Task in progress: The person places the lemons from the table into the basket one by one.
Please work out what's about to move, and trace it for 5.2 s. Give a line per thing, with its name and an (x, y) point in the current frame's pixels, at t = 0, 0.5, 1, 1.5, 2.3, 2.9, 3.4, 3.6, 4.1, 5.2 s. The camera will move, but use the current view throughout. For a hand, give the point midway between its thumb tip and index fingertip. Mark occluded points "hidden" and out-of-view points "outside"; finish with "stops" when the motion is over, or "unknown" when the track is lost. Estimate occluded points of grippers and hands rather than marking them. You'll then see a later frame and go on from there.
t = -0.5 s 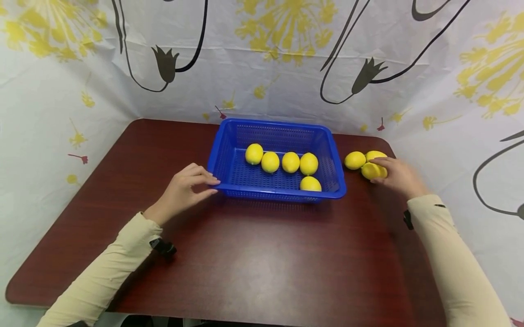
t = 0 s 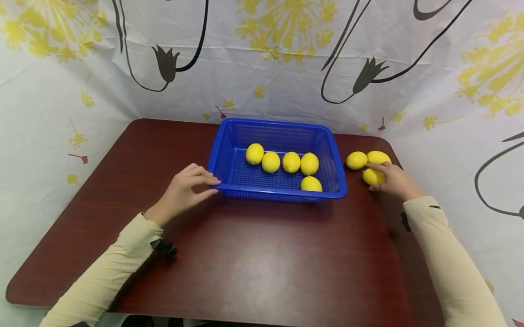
yellow lemon: (373, 176) (377, 179) (379, 181) (379, 181) (378, 169) (367, 152) (348, 137) (336, 133) (308, 125) (259, 125)
right hand: (372, 176) (375, 179) (381, 180) (383, 180) (380, 170) (367, 155) (349, 138) (337, 134) (310, 125) (261, 124)

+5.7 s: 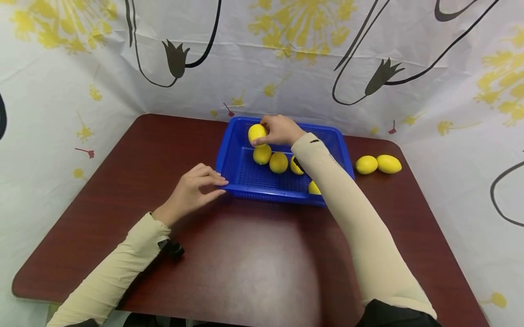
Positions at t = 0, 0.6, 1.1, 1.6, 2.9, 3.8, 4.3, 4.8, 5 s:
yellow lemon: (258, 135) (252, 142) (251, 146) (250, 151) stops
right hand: (260, 135) (255, 142) (254, 146) (254, 151) (256, 154) (275, 121) (287, 127) (312, 127) (325, 125)

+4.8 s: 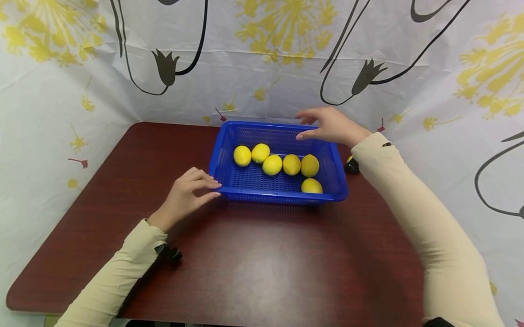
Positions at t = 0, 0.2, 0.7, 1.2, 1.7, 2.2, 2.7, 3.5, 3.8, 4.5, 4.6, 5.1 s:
yellow lemon: (350, 161) (350, 161) (350, 161) (350, 161) (350, 161) (350, 161) (357, 162) (355, 162) (355, 162) (357, 157) (357, 155) (357, 145)
right hand: (300, 127) (312, 126) (343, 123) (356, 131) (358, 141) (359, 154) (357, 161) (357, 161) (357, 162) (358, 157) (358, 155) (356, 146)

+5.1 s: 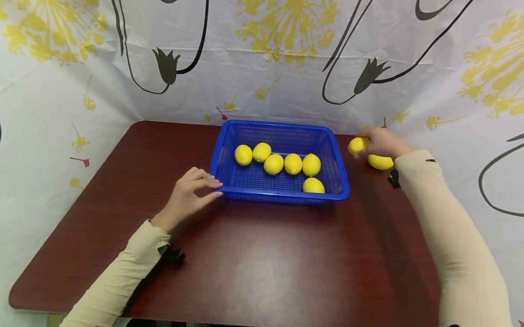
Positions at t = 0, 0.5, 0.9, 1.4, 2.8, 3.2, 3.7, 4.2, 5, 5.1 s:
yellow lemon: (359, 145) (353, 135) (342, 130) (324, 124) (271, 145) (261, 153) (259, 177) stops
right hand: (358, 146) (351, 137) (341, 128) (324, 123) (272, 145) (264, 149) (262, 157) (261, 160) (282, 143) (287, 141)

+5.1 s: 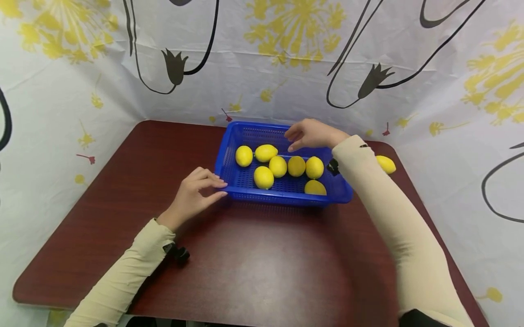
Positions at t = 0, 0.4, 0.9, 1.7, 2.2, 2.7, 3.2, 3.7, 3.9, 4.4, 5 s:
right hand: (291, 143) (314, 139) (343, 142) (363, 155) (373, 152) (380, 149) (380, 157) (381, 163) (383, 164) (385, 164) (389, 168)

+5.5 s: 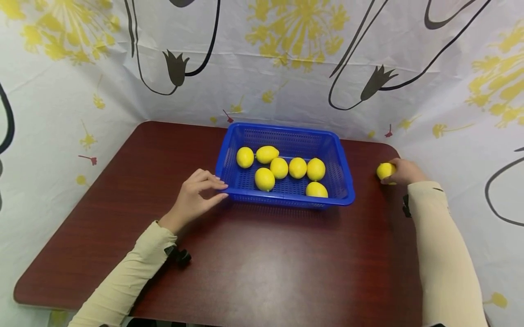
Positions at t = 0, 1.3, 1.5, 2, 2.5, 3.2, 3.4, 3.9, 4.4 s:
yellow lemon: (386, 171) (384, 156) (380, 153) (367, 145) (353, 143) (330, 136) (319, 133) (297, 129) (275, 128)
right hand: (391, 173) (385, 158) (381, 154) (367, 146) (354, 145) (331, 137) (321, 134) (299, 130) (276, 130)

